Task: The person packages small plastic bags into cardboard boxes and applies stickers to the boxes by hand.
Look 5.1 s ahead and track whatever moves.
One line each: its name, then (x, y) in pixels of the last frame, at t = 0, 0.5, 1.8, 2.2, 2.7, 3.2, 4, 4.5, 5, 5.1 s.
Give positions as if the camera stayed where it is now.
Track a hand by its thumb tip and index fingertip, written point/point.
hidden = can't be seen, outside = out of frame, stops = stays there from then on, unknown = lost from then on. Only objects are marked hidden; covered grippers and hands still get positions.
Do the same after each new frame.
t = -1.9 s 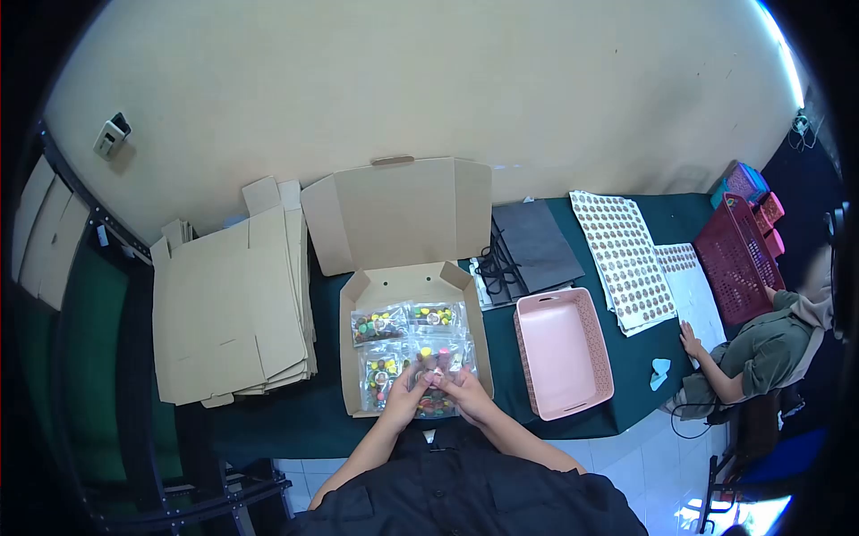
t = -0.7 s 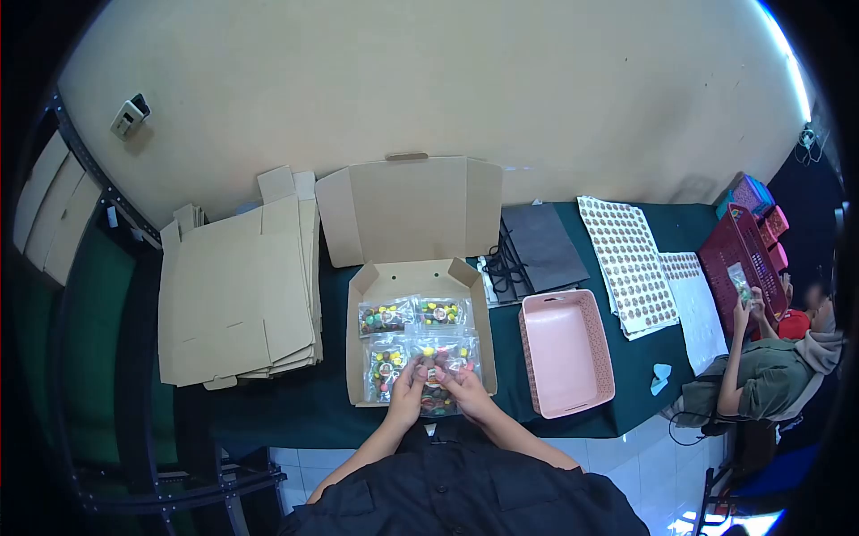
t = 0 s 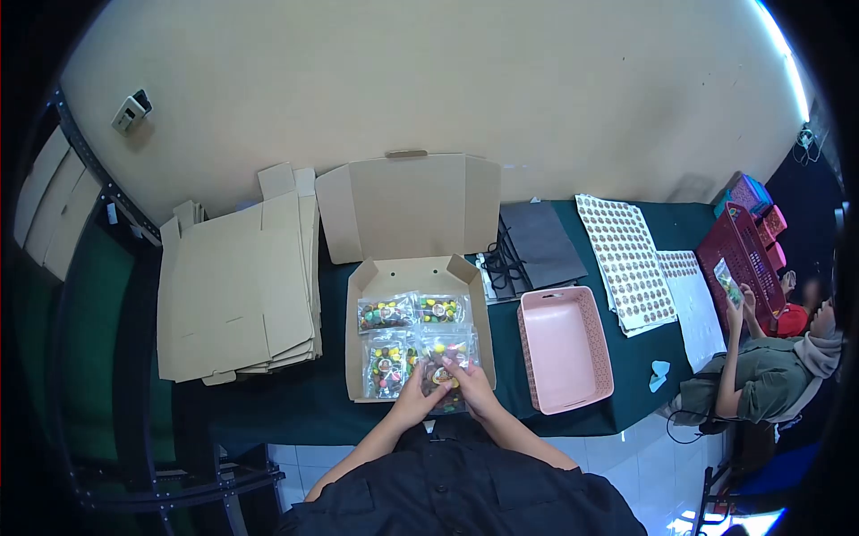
clear plastic bags of colorful candies: (443, 371) (441, 367) (441, 369) (439, 370) (434, 372) (434, 390) (427, 357) (435, 367) (427, 376) (427, 374)
left hand: (448, 384)/(435, 360) (433, 371)/(429, 356) (442, 382)/(426, 355) (435, 375)/(428, 356) (418, 369)/(421, 359) (426, 369)/(428, 367) (444, 377)/(428, 343) (439, 372)/(436, 362) (415, 357)/(389, 327) (410, 358)/(386, 326)

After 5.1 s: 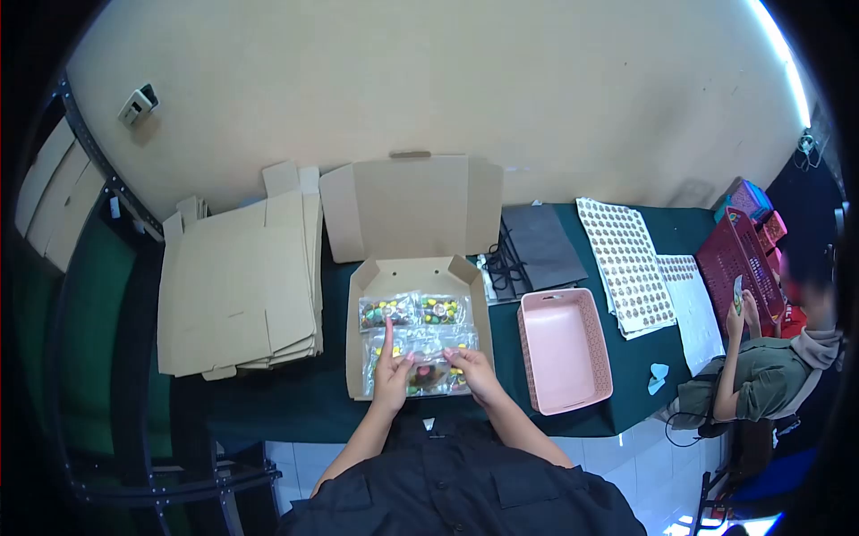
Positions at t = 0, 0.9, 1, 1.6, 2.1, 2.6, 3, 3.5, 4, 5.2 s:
clear plastic bags of colorful candies: (428, 371) (437, 357) (435, 350) (439, 349) (427, 353) (442, 359) (432, 342) (410, 307) stops
left hand: (411, 355)/(388, 323) (436, 358)/(434, 352) (427, 356)/(431, 354) (434, 365)/(430, 345) (416, 354)/(420, 346) (445, 385)/(437, 350) (410, 350)/(404, 335) (354, 309)/(354, 305) (354, 279)/(360, 280) (363, 280)/(348, 274)
right hand: (448, 351)/(438, 355) (437, 348)/(454, 326) (436, 349)/(444, 332) (466, 330)/(450, 325) (441, 352)/(430, 343) (442, 355)/(442, 346) (478, 332)/(477, 333) (460, 311)/(471, 294) (460, 273)/(472, 250) (479, 252)/(470, 260)

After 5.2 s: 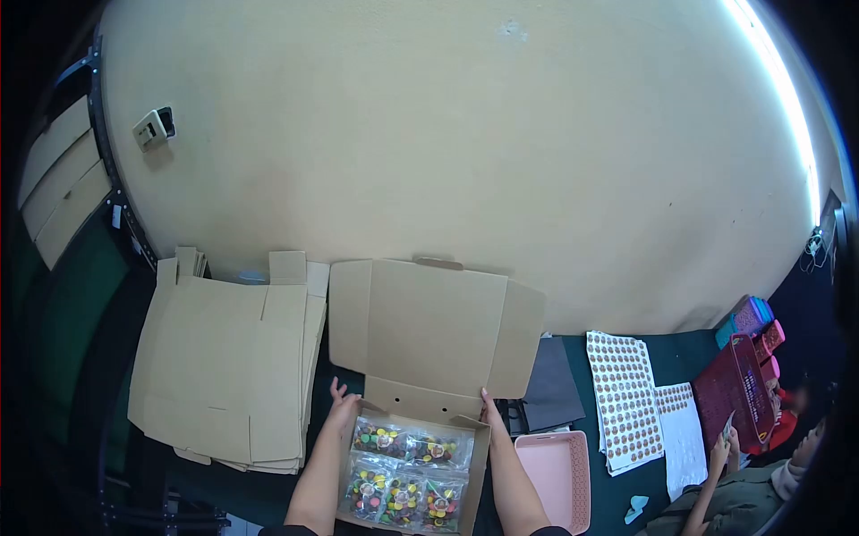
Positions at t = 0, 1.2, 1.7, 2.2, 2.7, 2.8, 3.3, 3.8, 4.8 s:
brown cardboard box with hinged lid: (421, 405) (413, 471) (406, 462) (410, 446) (406, 444) (406, 444) (405, 444) (404, 444) (415, 443)
left hand: (356, 394)/(341, 381) (352, 469)/(349, 448) (328, 486)/(344, 479) (334, 471)/(342, 459) (328, 471)/(339, 458) (329, 469)/(339, 458) (325, 468)/(338, 459) (330, 470)/(338, 461) (353, 477)/(338, 458)
right hand: (483, 392)/(470, 393) (494, 480)/(491, 466) (469, 470)/(471, 453) (418, 501)/(425, 461) (423, 500)/(415, 479) (423, 500)/(416, 482) (421, 498)/(415, 482) (414, 501)/(409, 478) (466, 465)/(470, 455)

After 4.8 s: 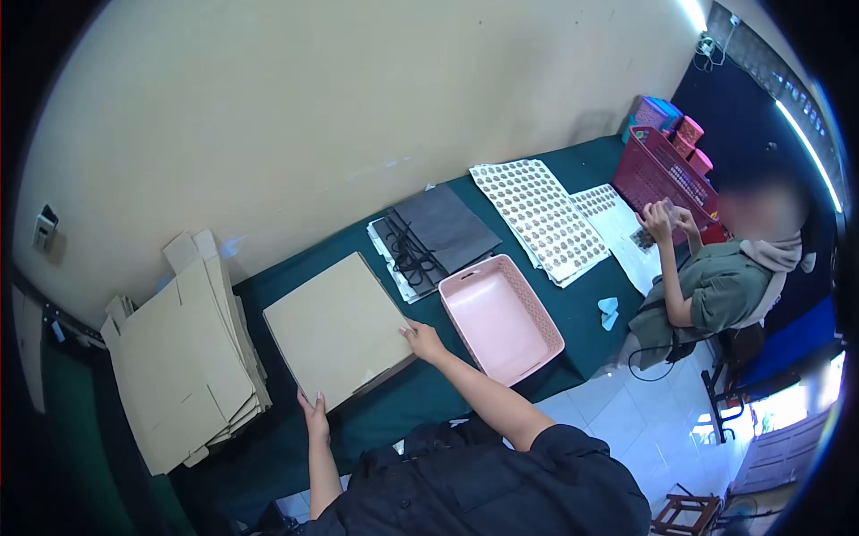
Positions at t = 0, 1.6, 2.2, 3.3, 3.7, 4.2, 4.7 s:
brown cardboard box with hinged lid: (341, 330) (401, 312) stops
left hand: (319, 395)/(301, 386) (537, 276)/(546, 261) (523, 260)/(539, 261) (524, 262)/(533, 264) (547, 268)/(538, 261) (550, 275)/(540, 262) (551, 274)/(541, 261)
right hand: (400, 330)/(403, 320) (549, 280)/(547, 273) (557, 273)/(554, 269) (550, 276)/(550, 271) (553, 268)/(554, 270) stops

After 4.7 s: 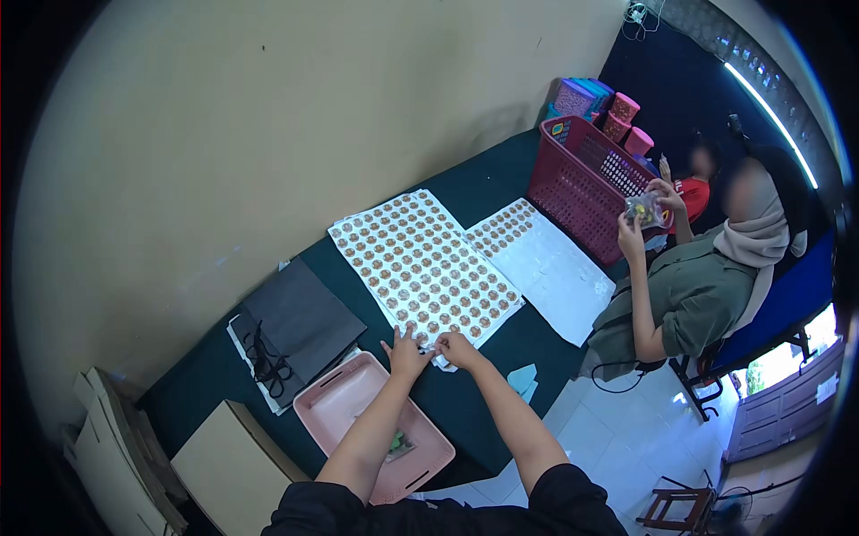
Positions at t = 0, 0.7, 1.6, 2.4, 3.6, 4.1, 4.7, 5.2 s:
small round sticker: hidden hidden (433, 351) (433, 349) (439, 353) (462, 435) (300, 527) (275, 535)
right hand: (440, 346)/(436, 348) (435, 352)/(438, 351) (442, 359)/(436, 350) (439, 345)/(445, 344) (441, 354)/(445, 353) (462, 437)/(464, 435) (307, 528)/(304, 520) (280, 533)/(290, 532)

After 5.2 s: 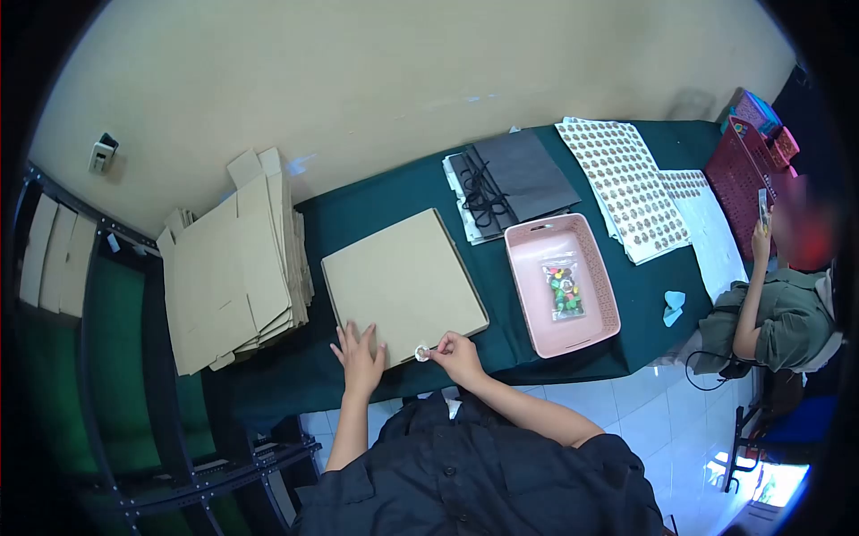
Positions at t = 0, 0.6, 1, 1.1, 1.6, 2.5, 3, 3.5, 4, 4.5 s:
left hand: (382, 347)/(372, 327) (419, 338)/(417, 314) stops
right hand: (430, 352)/(443, 353) (427, 351)/(437, 353) (426, 352)/(436, 356) stops

